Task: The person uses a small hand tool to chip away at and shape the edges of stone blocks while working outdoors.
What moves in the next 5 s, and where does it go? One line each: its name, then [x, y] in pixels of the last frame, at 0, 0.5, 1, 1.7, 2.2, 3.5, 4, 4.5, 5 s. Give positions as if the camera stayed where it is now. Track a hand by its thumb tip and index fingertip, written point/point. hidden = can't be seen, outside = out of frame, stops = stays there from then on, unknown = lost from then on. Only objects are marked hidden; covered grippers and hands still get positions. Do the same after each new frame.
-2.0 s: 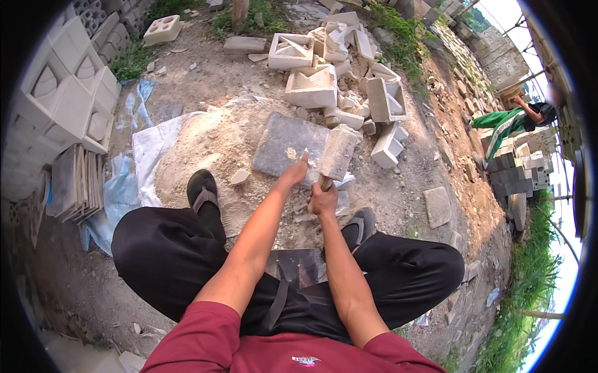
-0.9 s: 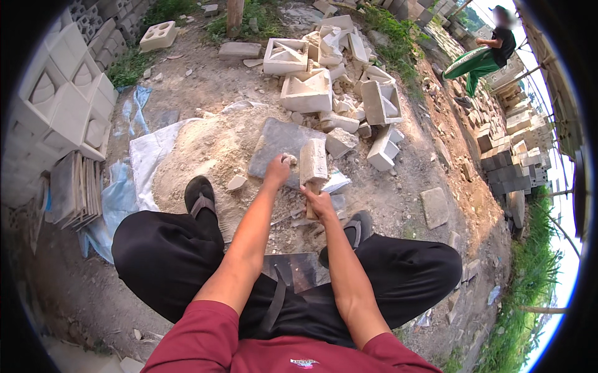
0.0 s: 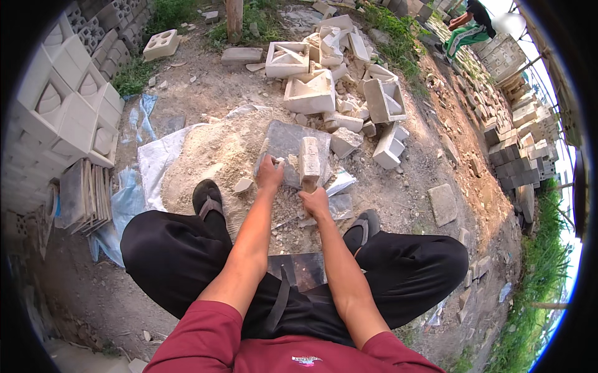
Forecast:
wooden mallet: [309, 163] [339, 165] [315, 163] [331, 163] [321, 165] [331, 166] [334, 153] [321, 165] [329, 166]
small crumbly stone fragment: [278, 161] [305, 163] [289, 168] [303, 168] [303, 167] [306, 164] [300, 169] [295, 170] [302, 165]
left hand: [283, 164]/[274, 160] [311, 168]/[307, 163] [291, 169]/[291, 166] [306, 174]/[305, 164] [304, 174]/[305, 171] [312, 170]/[308, 165] [301, 173]/[301, 169] [297, 175]/[296, 169] [307, 174]/[304, 165]
right hand: [301, 192]/[308, 195] [324, 191]/[328, 195] [305, 192]/[310, 194] [314, 189]/[321, 189] [311, 188]/[319, 187] [317, 193]/[322, 195] [316, 181]/[320, 182] [312, 188]/[319, 190] [318, 192]/[325, 195]

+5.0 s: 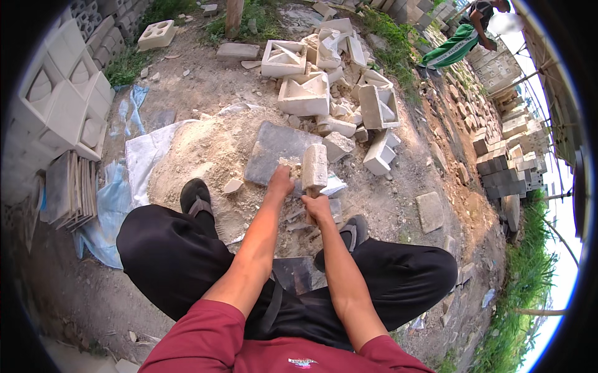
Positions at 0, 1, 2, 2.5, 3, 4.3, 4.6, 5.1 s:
wooden mallet: [315, 171] [305, 162] [313, 153] [307, 156] [308, 164] [310, 165] [303, 167] [317, 169]
left hand: [293, 178]/[290, 169] [282, 182]/[285, 171] [283, 179]/[284, 168] [281, 178]/[281, 168] [281, 178]/[282, 167] [283, 187]/[277, 169] [290, 187]/[282, 169] [295, 159]/[289, 147]
right hand: [304, 197]/[310, 199] [296, 188]/[303, 194] [297, 180]/[302, 188] [291, 182]/[299, 186] [297, 189]/[308, 192] [299, 194]/[309, 193] [295, 196]/[303, 196] [300, 196]/[308, 198]

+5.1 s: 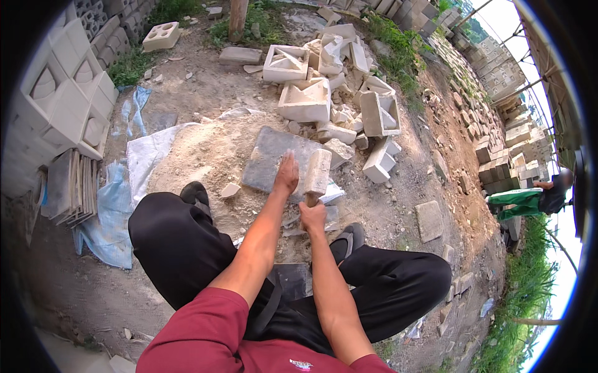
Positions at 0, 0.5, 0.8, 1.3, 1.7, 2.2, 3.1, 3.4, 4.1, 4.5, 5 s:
wooden mallet: [317, 175] [283, 177] [268, 161] [306, 162] [312, 153] [306, 150] [289, 161] [278, 137] [296, 154] [307, 157] [317, 153]
left hand: [295, 165]/[290, 153] [236, 162]/[231, 157] [247, 179]/[241, 167] [254, 184]/[241, 170] [258, 185]/[240, 170] [259, 185]/[242, 169] [258, 185]/[243, 170] [256, 186]/[242, 171] [256, 187]/[243, 172] [262, 185]/[248, 169] [254, 188]/[239, 173]
right hand: [299, 202]/[307, 204] [283, 207]/[293, 203] [265, 191]/[278, 189] [293, 188]/[304, 190] [299, 178]/[308, 184] [295, 178]/[307, 181] [284, 181]/[295, 182] [271, 166]/[288, 162] [293, 175]/[302, 180] [305, 175]/[315, 182] [305, 164]/[307, 174]

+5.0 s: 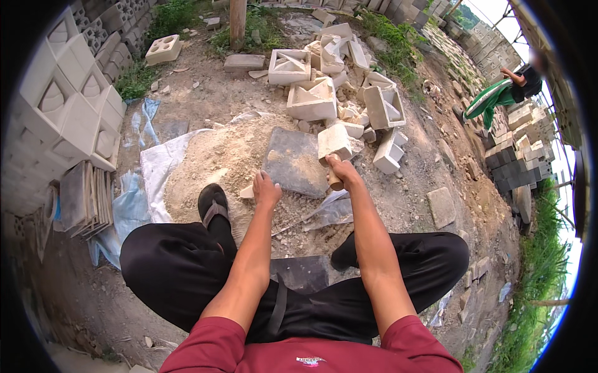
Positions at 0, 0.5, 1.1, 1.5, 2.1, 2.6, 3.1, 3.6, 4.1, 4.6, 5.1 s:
wooden mallet: [335, 147] [328, 145] [312, 153] [309, 151] [340, 137] [330, 150] [321, 146] [322, 137] [322, 136] [317, 140] [307, 136]
left hand: [276, 185]/[260, 172] [280, 185]/[265, 171] [278, 185]/[264, 172] [279, 188]/[266, 175] [278, 187]/[265, 172] [285, 187]/[266, 172] [287, 181]/[264, 171] unknown
right hand: [324, 159]/[327, 169] [314, 171]/[323, 180] [308, 172]/[319, 176] [304, 169]/[314, 176] [331, 159]/[343, 166] [326, 168]/[338, 166] [320, 164]/[330, 173] [315, 159]/[328, 167] [317, 157]/[328, 164] [313, 155]/[324, 160] [304, 150]/[315, 159]

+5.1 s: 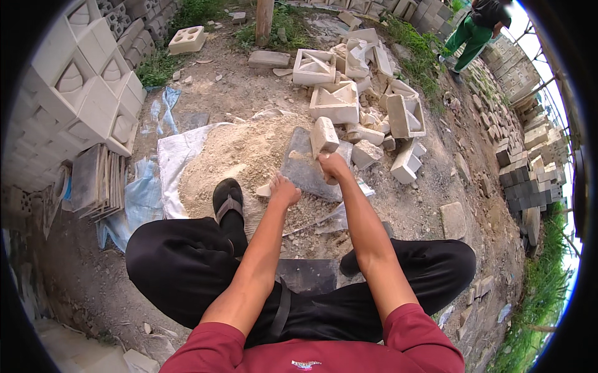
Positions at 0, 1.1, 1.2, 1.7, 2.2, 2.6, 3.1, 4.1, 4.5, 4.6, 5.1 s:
wooden mallet: [324, 140] [321, 153] [309, 150] [358, 151] [368, 191] [358, 190] stops
square dark gray slab: [315, 163] [315, 163] [315, 163] [315, 163] [315, 163] [315, 163] [324, 166] [309, 148] [314, 147] stops
left hand: [300, 189]/[285, 175] [299, 189]/[288, 177] [294, 190]/[282, 179] [294, 190]/[283, 179] [294, 183]/[277, 171] [292, 179]/[275, 170] [288, 179]/[272, 171] [284, 176]/[273, 174] [284, 160]/[275, 154] [295, 162]/[286, 149] [311, 177]/[302, 166]
right hand: [321, 153]/[331, 164] [312, 172]/[322, 181] [310, 168]/[320, 181] [343, 170]/[351, 182] [357, 207]/[368, 209] [332, 191]/[334, 190] [331, 189]/[331, 195] [311, 168]/[322, 173] [314, 170]/[326, 174] [319, 167]/[329, 173] [371, 161]/[354, 160]

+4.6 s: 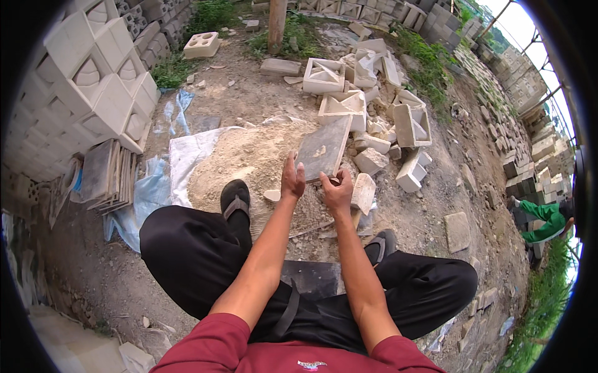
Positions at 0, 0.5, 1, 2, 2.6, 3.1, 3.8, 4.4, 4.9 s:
wooden mallet: [363, 196] [363, 196] [363, 196] [341, 159] [348, 185] [362, 181] [361, 189] [371, 176] [330, 167]
square dark gray slab: [322, 150] [323, 150] [316, 150] [305, 131] [310, 137] [322, 165] [321, 170] stops
left hand: [303, 166]/[294, 154] [318, 181]/[310, 170] [314, 181]/[305, 172] [306, 161]/[305, 144] [320, 167]/[314, 147] [326, 193]/[332, 180] [325, 203]/[339, 189] [326, 205]/[327, 192] [276, 206]/[272, 191]
right hand: [326, 172]/[335, 178] [377, 169]/[361, 167] [374, 169]/[361, 173] [333, 191]/[346, 185] [342, 211]/[356, 208] [365, 184]/[377, 187] [357, 211]/[368, 211] [349, 195]/[355, 205] [323, 194]/[330, 195]

